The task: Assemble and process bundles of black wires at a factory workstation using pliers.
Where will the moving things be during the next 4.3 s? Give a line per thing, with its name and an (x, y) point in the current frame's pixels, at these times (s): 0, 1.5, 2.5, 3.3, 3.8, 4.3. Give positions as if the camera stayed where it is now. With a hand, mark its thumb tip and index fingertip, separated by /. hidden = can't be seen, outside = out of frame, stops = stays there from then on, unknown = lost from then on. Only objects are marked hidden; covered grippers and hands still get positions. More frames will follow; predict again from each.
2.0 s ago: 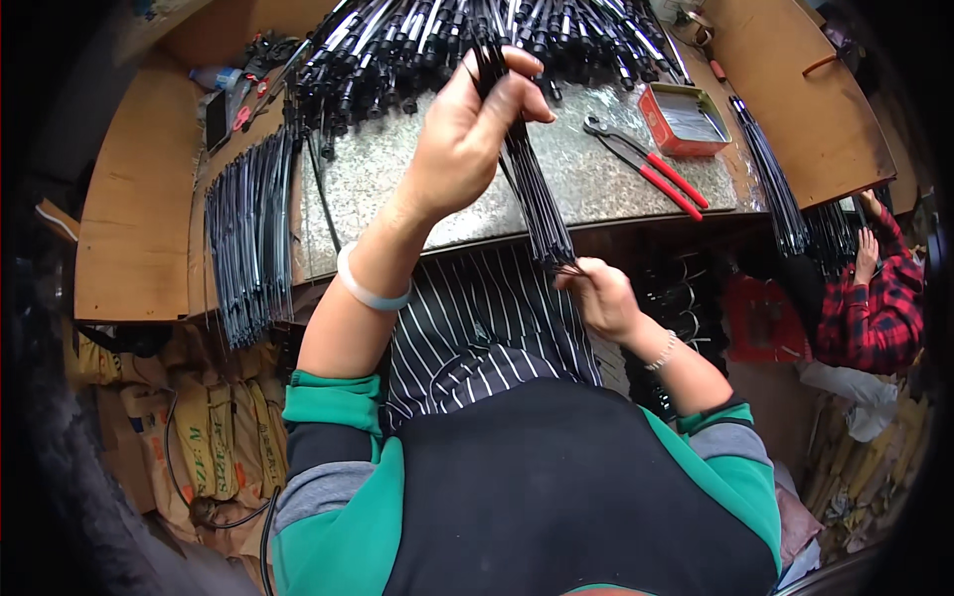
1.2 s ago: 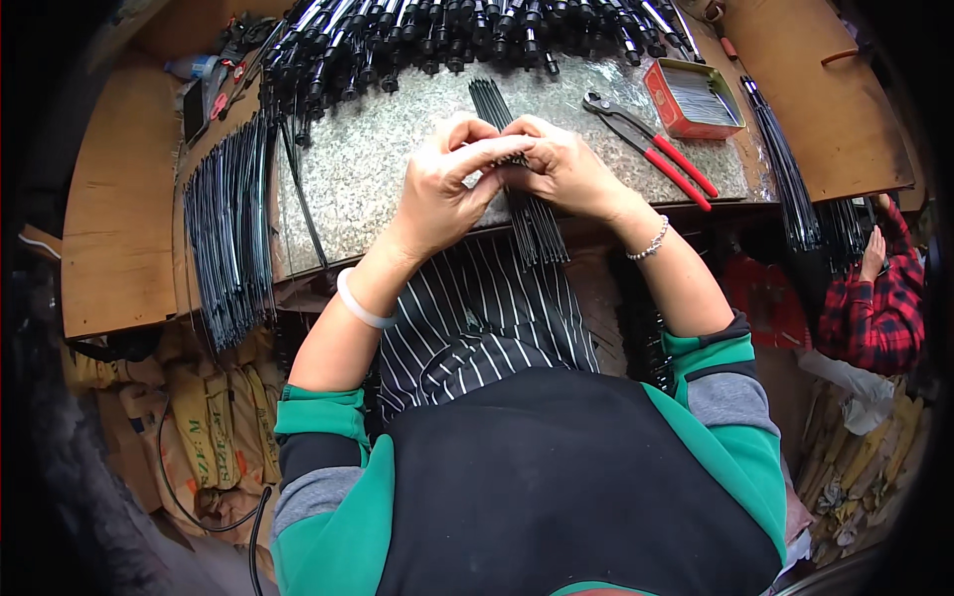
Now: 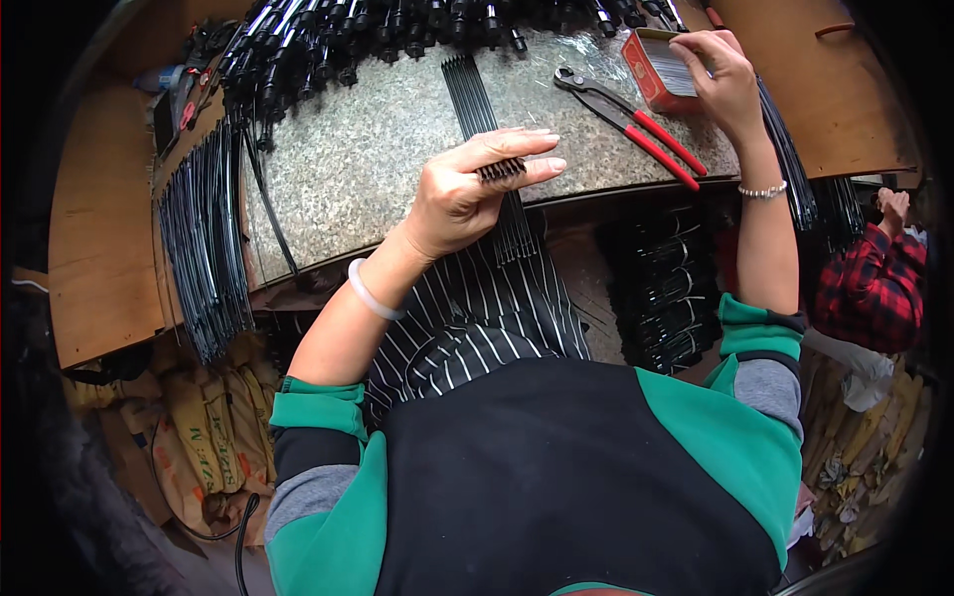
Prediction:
thin silver tie wire: hidden (526, 164) (517, 171) (510, 173) (493, 190) (497, 235)
left hand: (500, 175)/(561, 165) (509, 179)/(551, 173) (504, 182)/(544, 177) (519, 182)/(538, 174) (519, 186)/(534, 173) (508, 204)/(520, 166)
right hand: (673, 59)/(672, 50) (550, 179)/(540, 160) (548, 182)/(528, 165) (557, 188)/(517, 173) (539, 197)/(507, 173) (527, 236)/(525, 215)

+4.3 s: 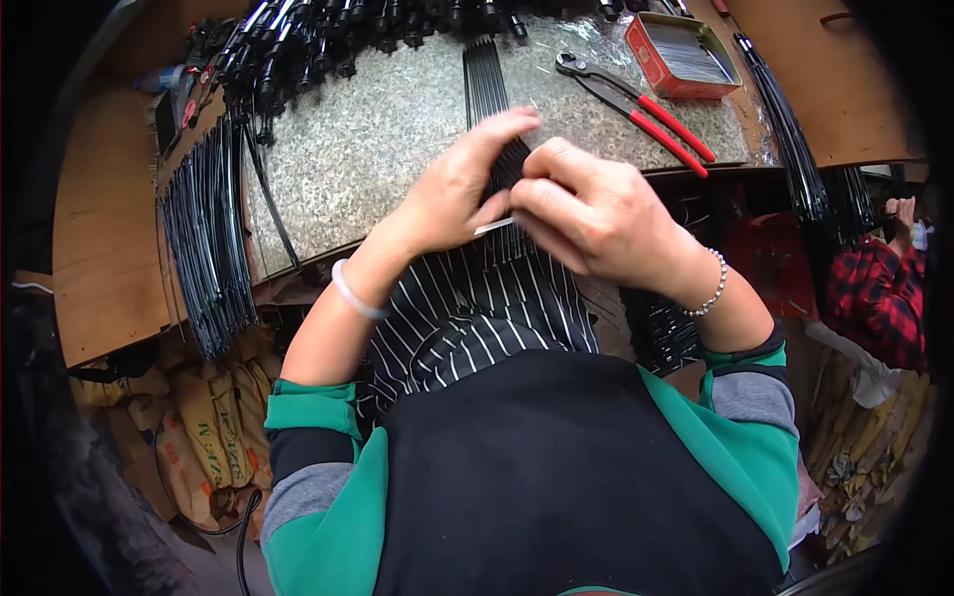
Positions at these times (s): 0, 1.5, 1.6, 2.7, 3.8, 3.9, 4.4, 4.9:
bundle of black umbrella ribs: (496, 146) (428, 296) (428, 296) (436, 301) (386, 283) (538, 194) (582, 198) (576, 198)
metal umbrella shaft with black fittings: hidden hidden hidden hidden hidden hidden (259, 3) (284, 1)
thin silver tie wire: (499, 223) (363, 423) (363, 423) (366, 428) (494, 156) (513, 121) (592, 117) (582, 111)
left hand: (512, 193)/(523, 153) (442, 377)/(454, 292) (442, 377)/(454, 293) (436, 379)/(458, 315) (499, 390)/(524, 307) (573, 300)/(582, 245) (247, 21)/(238, 37) (268, 72)/(304, 63)
right hand: (531, 224)/(529, 202) (560, 195)/(549, 178) (559, 195)/(548, 178) (547, 199)/(530, 180) (534, 349)/(495, 229) (512, 339)/(477, 237) (549, 240)/(520, 223) (553, 230)/(526, 216)

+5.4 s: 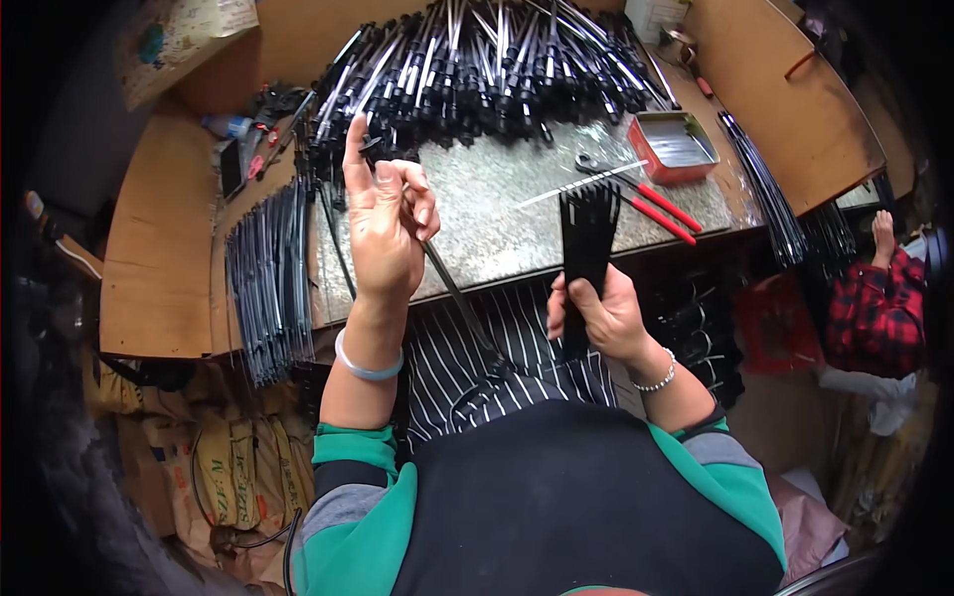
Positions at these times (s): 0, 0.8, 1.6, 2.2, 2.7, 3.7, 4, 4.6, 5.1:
bundle of black umbrella ribs: (586, 261) (554, 252) (525, 247) (524, 247) (525, 246) (516, 252) (514, 247) (516, 257) (511, 241)
metal umbrella shaft with black fittings: (435, 261) (462, 268) (481, 270) (484, 272) (487, 270) (500, 265) (502, 260) (500, 265) (507, 253)
thin silver tie wire: (584, 183) (557, 178) (500, 171) (500, 170) (502, 167) (526, 180) (523, 179) (532, 187) (531, 176)
left hand: (384, 162)/(376, 119) (433, 204)/(424, 146) (456, 202)/(452, 154) (458, 203)/(452, 156) (464, 199)/(455, 158) (453, 180)/(497, 160) (466, 180)/(488, 157) (475, 201)/(475, 167) (486, 195)/(504, 161)
right hand: (575, 282)/(557, 284) (550, 275)/(523, 282) (521, 264)/(497, 280) (524, 262)/(497, 282) (523, 257)/(501, 281) (514, 265)/(491, 246) (511, 261)/(504, 225) (516, 253)/(506, 234) (510, 251)/(511, 228)

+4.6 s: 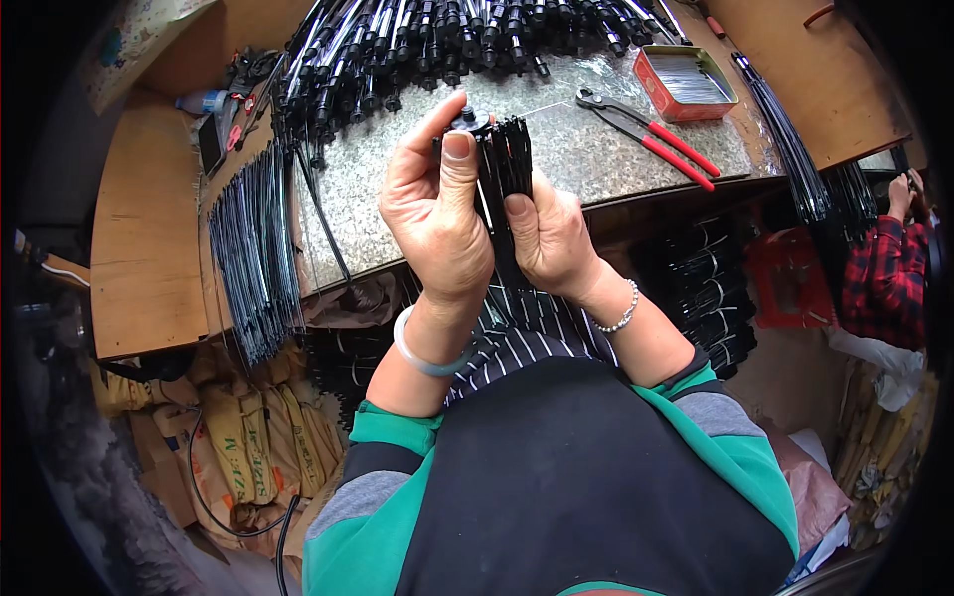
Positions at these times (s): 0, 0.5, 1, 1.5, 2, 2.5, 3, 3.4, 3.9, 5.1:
bundle of black umbrella ribs: (504, 201) (497, 182) (487, 209) (489, 216) (480, 220) (439, 212) (451, 241) (412, 230) (413, 205) (415, 232)
red-handled pliers: (648, 134) (648, 134) (648, 134) (648, 134) (648, 134) (648, 134) (648, 134) (641, 130) (593, 173) (553, 259)
metal umbrella shaft with black fittings: (486, 212) (492, 197) (475, 216) (479, 222) (480, 231) (446, 221) (454, 241) (422, 235) (419, 211) (424, 238)
thin silver tie wire: (519, 118) (516, 105) (492, 120) (482, 134) (482, 138) (425, 143) (487, 204) (428, 202) (440, 175) (439, 214)
thin silver tie wire: hidden hidden hidden hidden (531, 287) (517, 279) (503, 271) (491, 264) (471, 271) (472, 272)
left hand: (446, 138)/(447, 100) (456, 129)/(481, 89) (451, 149)/(450, 112) (431, 156)/(440, 114) (398, 162)/(463, 116) (326, 170)/(426, 93) (493, 195)/(470, 145) (445, 177)/(458, 150) (448, 166)/(453, 141) (457, 192)/(459, 150)
right hand: (505, 196)/(492, 175) (497, 195)/(498, 168) (499, 197)/(508, 169) (504, 195)/(509, 174) (505, 203)/(499, 189) (479, 219)/(472, 222) (482, 266)/(521, 161) (646, 138)/(661, 137) (630, 231)/(639, 208) (622, 319)/(588, 279)

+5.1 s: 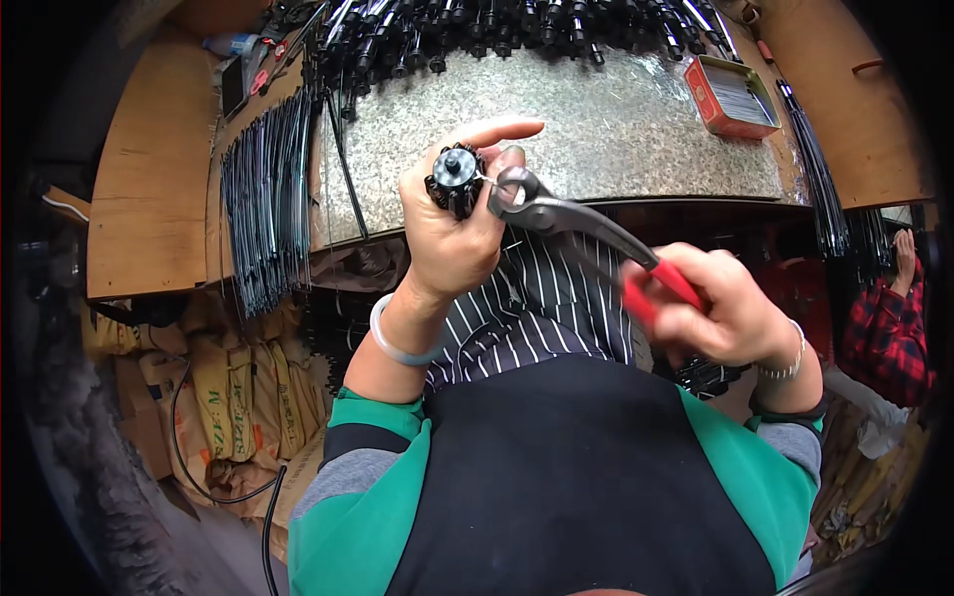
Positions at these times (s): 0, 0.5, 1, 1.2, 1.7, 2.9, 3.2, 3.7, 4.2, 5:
bundle of black umbrella ribs: (459, 194) (453, 192) (457, 177) (457, 177) (434, 173) (564, 98) (605, 85) (610, 81) (577, 79) (596, 76)
red-handled pliers: (599, 246) (591, 243) (588, 211) (583, 202) (636, 130) (703, 142) stops
metal umbrella shaft with black fittings: (468, 201) (463, 203) (471, 197) (472, 197) (458, 193) outside outside outside outside outside
thin silver tie wire: (489, 179) (483, 175) (481, 157) (479, 155) hidden hidden hidden hidden hidden hidden
thin silver tie wire: (514, 246) (510, 253) (519, 261) (517, 261) hidden outside outside outside outside (637, 40)
left hand: (514, 158)/(519, 117) (524, 164)/(522, 119) (523, 147)/(527, 115) (520, 145)/(525, 118) (464, 109)/(478, 65) (599, 27)/outside outside (645, 17)/outside (597, 16)/outside (602, 24)/outside
right hand: (657, 318)/(632, 272) (644, 328)/(623, 263) (628, 273)/(611, 187) (630, 250)/(611, 194) (667, 186)/(673, 156) (589, 116)/(640, 50) (639, 51)/outside (621, 67)/(644, 36) (594, 78)/(615, 52) (608, 120)/(607, 67)

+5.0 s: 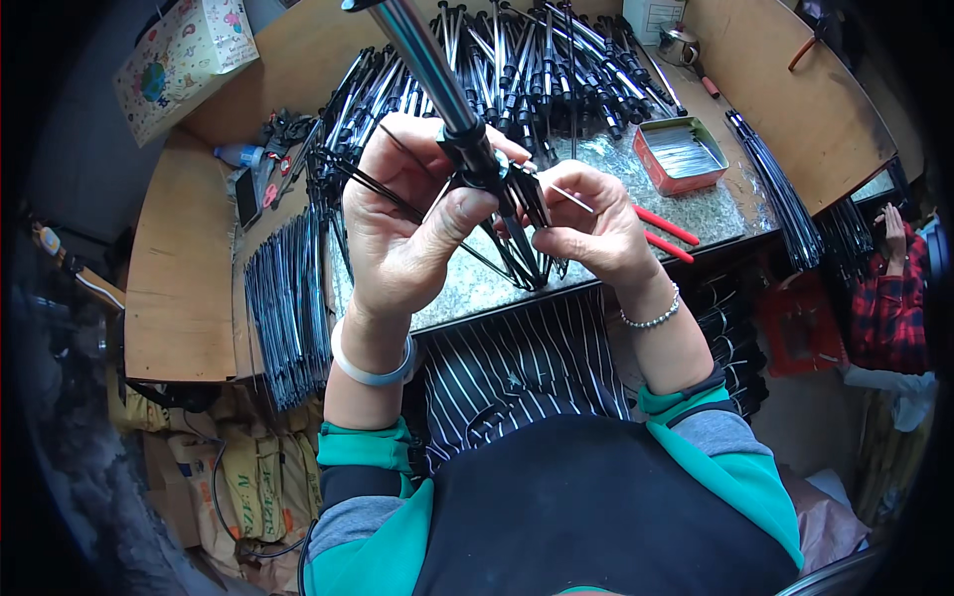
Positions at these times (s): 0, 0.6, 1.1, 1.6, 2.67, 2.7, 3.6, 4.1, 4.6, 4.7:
bundle of black umbrella ribs: (507, 216) (507, 225) (506, 227) (502, 222) (516, 240) (516, 240) (535, 246) (531, 239) (519, 235) (518, 235)
metal umbrella shaft with black fittings: (464, 131) (474, 129) (480, 123) (483, 108) (490, 137) (489, 137) (505, 136) (496, 137) (495, 127) (496, 128)
thin silver tie wire: (534, 176) (514, 166) (511, 155) (512, 154) (518, 178) (518, 178) (547, 165) (540, 153) stops
left hand: (486, 195)/(464, 144) (497, 192)/(452, 146) (514, 189)/(462, 145) (525, 167)/(474, 125) (506, 217)/(515, 132) (505, 217)/(516, 132) (537, 228)/(537, 144) (540, 208)/(531, 136) (511, 180)/(497, 84) (513, 180)/(502, 86)
right hand: (535, 237)/(526, 195) (536, 223)/(526, 179) (532, 223)/(526, 174) (520, 218)/(539, 157) (533, 237)/(493, 187) (533, 238)/(493, 189) (527, 256)/(526, 225) (516, 255)/(530, 226) (520, 248)/(532, 224) (521, 246)/(531, 224)

